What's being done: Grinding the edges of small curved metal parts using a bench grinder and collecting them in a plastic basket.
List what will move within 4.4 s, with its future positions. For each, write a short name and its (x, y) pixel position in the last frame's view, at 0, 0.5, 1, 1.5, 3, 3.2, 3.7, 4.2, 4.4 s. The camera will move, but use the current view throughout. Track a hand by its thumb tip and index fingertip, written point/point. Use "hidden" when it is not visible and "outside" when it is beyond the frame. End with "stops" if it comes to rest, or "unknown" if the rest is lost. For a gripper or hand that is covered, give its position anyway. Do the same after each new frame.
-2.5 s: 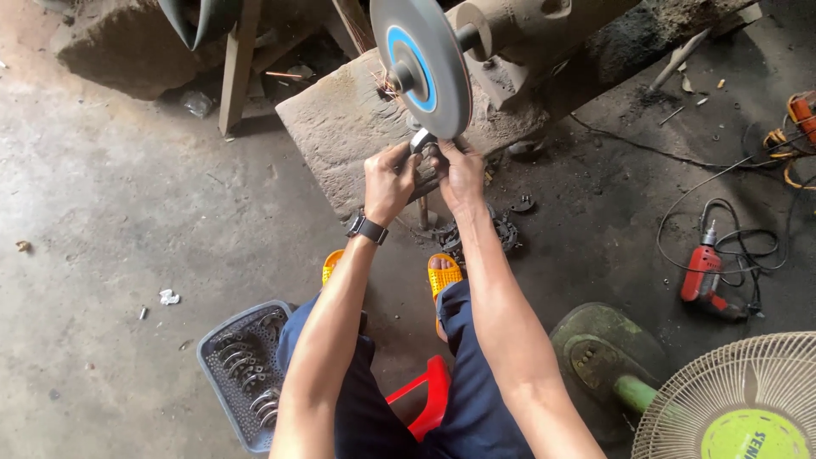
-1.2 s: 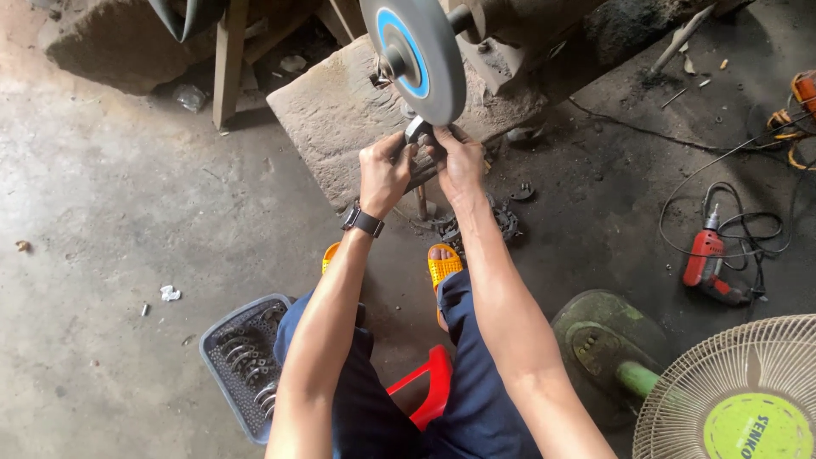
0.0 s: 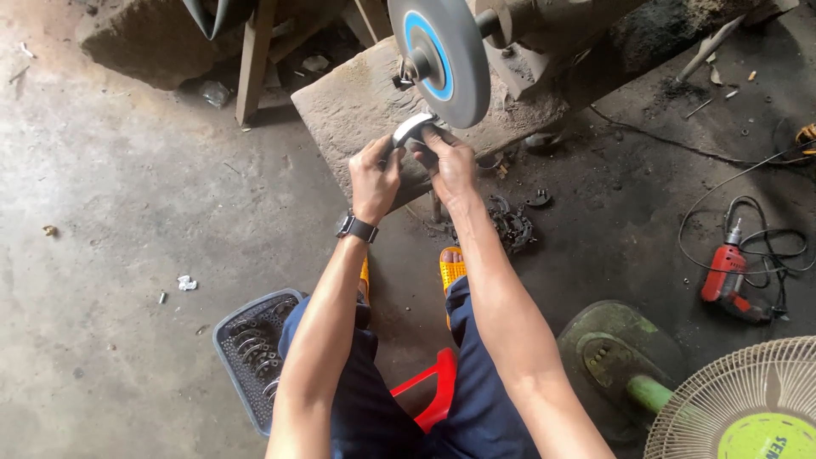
small curved metal part: (412, 126) (428, 127) (428, 125) (432, 126) (423, 126) (418, 124) (410, 125) (441, 136) (432, 133)
left hand: (402, 148)/(401, 144) (417, 150)/(419, 142) (415, 148)/(417, 140) (421, 144)/(423, 139) (406, 146)/(411, 138) (401, 147)/(404, 136) (393, 151)/(394, 140) (433, 152)/(436, 147) (427, 154)/(431, 148)
right hand: (426, 125)/(426, 129) (442, 125)/(441, 128) (442, 124)/(440, 126) (448, 123)/(446, 126) (432, 126)/(438, 127) (429, 126)/(437, 127) (420, 128)/(428, 129) (458, 130)/(458, 132) (448, 128)/(448, 129)

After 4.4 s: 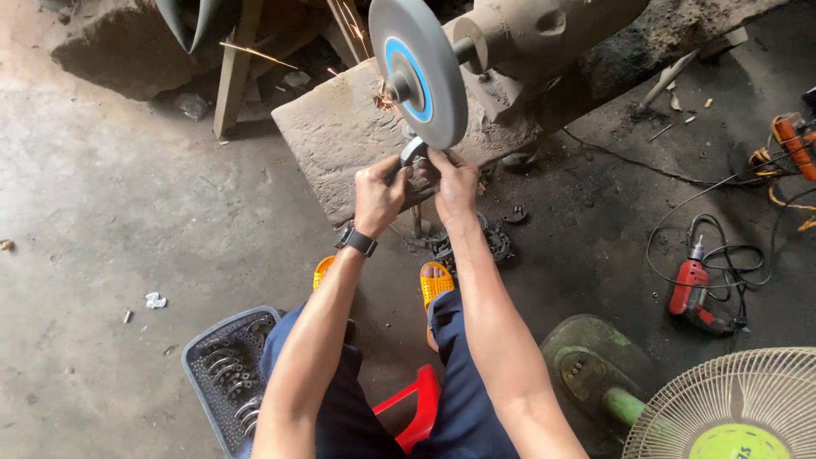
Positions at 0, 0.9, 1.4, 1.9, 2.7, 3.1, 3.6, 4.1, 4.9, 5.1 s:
small curved metal part: (414, 149) (392, 147) (408, 142) (403, 142) (417, 146) (429, 149) (431, 151) (407, 151) (425, 149) (435, 151)
left hand: (409, 169)/(413, 164) (376, 166)/(377, 156) (398, 160)/(398, 153) (394, 159)/(393, 156) (410, 154)/(411, 154) (424, 149)/(423, 146) (427, 152)/(422, 145) (400, 165)/(395, 157) (420, 154)/(419, 151) (430, 148)/(427, 143)
right hand: (429, 145)/(429, 146) (404, 147)/(404, 147) (422, 142)/(422, 143) (419, 143)/(420, 144) (440, 140)/(439, 139) (451, 138)/(449, 137) (454, 139)/(452, 139) (426, 146)/(424, 146) (446, 139)/(444, 138) (456, 135)/(453, 136)

